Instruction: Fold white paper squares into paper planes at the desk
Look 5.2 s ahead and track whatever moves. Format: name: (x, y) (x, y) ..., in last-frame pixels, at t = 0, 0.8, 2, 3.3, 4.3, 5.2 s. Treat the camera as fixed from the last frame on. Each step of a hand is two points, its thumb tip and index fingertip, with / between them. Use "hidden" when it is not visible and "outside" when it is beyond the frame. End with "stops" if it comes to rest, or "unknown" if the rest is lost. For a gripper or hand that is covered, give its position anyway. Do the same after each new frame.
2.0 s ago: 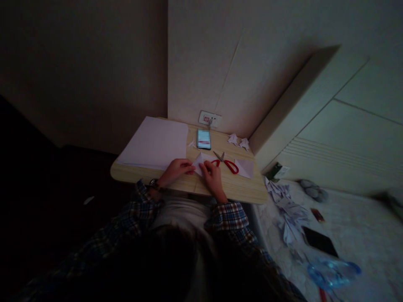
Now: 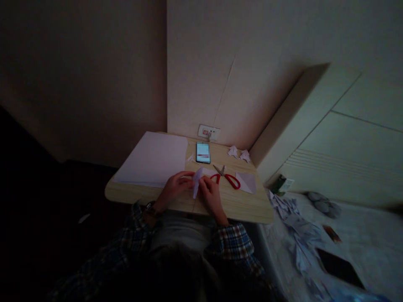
white folded paper square: (196, 182) (195, 183) (195, 182) (190, 178) (195, 175) (193, 173)
left hand: (196, 182)/(195, 175) (197, 187)/(195, 177) (191, 187)/(196, 171) (182, 171)/(180, 177) (187, 166)/(183, 161) (187, 175)/(189, 172)
right hand: (199, 180)/(198, 188) (196, 182)/(196, 187) (199, 184)/(198, 182) (201, 182)/(204, 172) (203, 178)/(203, 175) (199, 183)/(201, 170)

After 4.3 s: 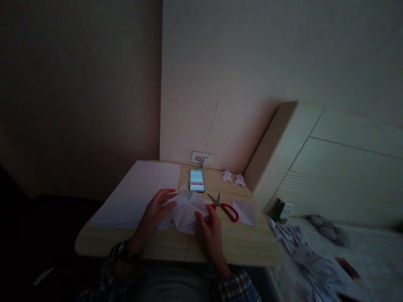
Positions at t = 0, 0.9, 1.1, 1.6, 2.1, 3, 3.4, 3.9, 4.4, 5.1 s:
white folded paper square: (188, 211) (185, 207) (186, 211) (188, 219) (192, 213) (195, 212) (193, 217) (188, 219) (191, 219) (191, 215)
left hand: (179, 201)/(175, 194) (179, 210)/(182, 206) (179, 215)/(182, 211) (182, 222)/(186, 210) (183, 218)/(189, 214) (184, 214)/(190, 210) (184, 208)/(189, 207) (180, 221)/(188, 197) (182, 220)/(186, 197) (185, 224)/(190, 200)
right hand: (198, 213)/(197, 208) (193, 221)/(195, 203) (194, 220)/(195, 203) (193, 221)/(195, 203) (199, 217)/(198, 211) (200, 223)/(201, 203) (199, 216)/(202, 206) (200, 213)/(202, 215) unknown

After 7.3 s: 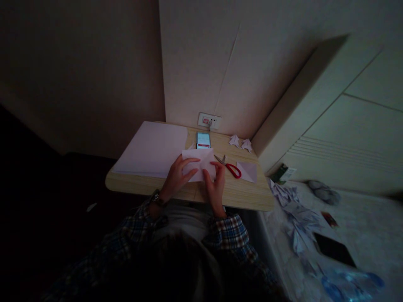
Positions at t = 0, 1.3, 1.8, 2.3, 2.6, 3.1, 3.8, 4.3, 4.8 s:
left hand: (196, 168)/(199, 160) (195, 167)/(205, 161) (198, 171)/(197, 155) (195, 171)/(196, 168) (197, 172)/(199, 170) (195, 165)/(200, 166) (202, 173)/(197, 144) (199, 163)/(182, 140) (198, 163)/(197, 161)
right hand: (206, 170)/(211, 164) (209, 168)/(208, 164) (212, 165)/(212, 167) (213, 165)/(213, 167) (210, 165)/(209, 167) (204, 168)/(202, 167) (206, 166)/(205, 167) (212, 165)/(213, 166) (206, 168)/(207, 169)

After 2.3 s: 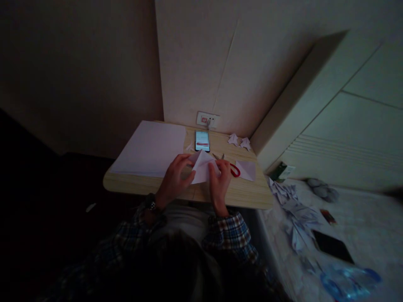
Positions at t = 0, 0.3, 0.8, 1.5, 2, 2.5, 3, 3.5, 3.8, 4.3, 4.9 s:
white folded paper square: (201, 167) (200, 166) (198, 169) (197, 163) (202, 158) (200, 161) (198, 166) (197, 169) (199, 166) (197, 166) (194, 171)
left hand: (194, 170)/(194, 167) (196, 171)/(198, 169) (194, 165)/(199, 165) (200, 172)/(196, 143) (198, 162)/(180, 140) (197, 162)/(196, 160) (194, 162)/(194, 161) (193, 167)/(189, 157) (191, 165)/(190, 165) (191, 162)/(190, 163) (194, 164)/(194, 163)
right hand: (212, 164)/(212, 166) (209, 164)/(208, 166) (203, 167)/(201, 166) (205, 166)/(203, 167) (211, 164)/(211, 165) (205, 167)/(205, 169) (209, 166)/(210, 160) (208, 165)/(209, 167) (210, 166)/(209, 168) (209, 167)/(207, 175) (204, 169)/(200, 170)

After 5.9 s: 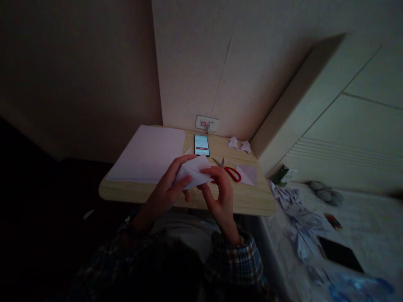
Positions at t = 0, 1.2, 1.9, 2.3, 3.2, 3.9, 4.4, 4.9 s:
white folded paper square: (194, 171) (196, 173) (197, 172) (196, 173) (196, 174) (197, 180) (199, 181) (200, 185)
left hand: (194, 176)/(194, 158) (195, 176)/(195, 172) (194, 178)/(192, 179) (192, 178)/(190, 180) (192, 176)/(189, 182) (194, 182)/(192, 184) (196, 184)/(193, 187) (193, 181)/(187, 191)
right hand: (202, 183)/(201, 174) (216, 180)/(204, 181) (209, 176)/(207, 186) (205, 178)/(211, 173) (204, 178)/(205, 188) (200, 180)/(203, 186) (198, 182)/(200, 180) (196, 182)/(199, 183)

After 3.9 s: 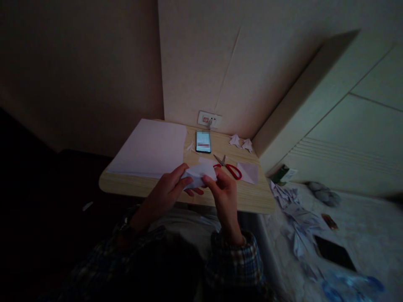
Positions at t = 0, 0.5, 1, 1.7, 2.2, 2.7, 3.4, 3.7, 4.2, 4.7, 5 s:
white folded paper square: (199, 175) (201, 177) (202, 180) (197, 179) (197, 178) (206, 176) (202, 180) (199, 181) (196, 170) (196, 170) (190, 175)
left hand: (196, 177)/(193, 179) (198, 179)/(194, 183) (195, 177)/(188, 187) (190, 173)/(187, 183) (190, 174)/(188, 180) (195, 181)/(200, 185) (197, 184)/(200, 175) (195, 181)/(197, 176) (191, 170)/(182, 167) (198, 169)/(199, 161) (191, 171)/(197, 166)
right hand: (202, 176)/(205, 182) (200, 177)/(202, 176) (198, 178)/(201, 179) (197, 180)/(199, 183) (197, 179)/(198, 181) (212, 176)/(213, 174) (211, 179)/(211, 176) (210, 181)/(217, 167) (208, 180)/(210, 186) (196, 185)/(191, 176) (203, 180)/(203, 170)

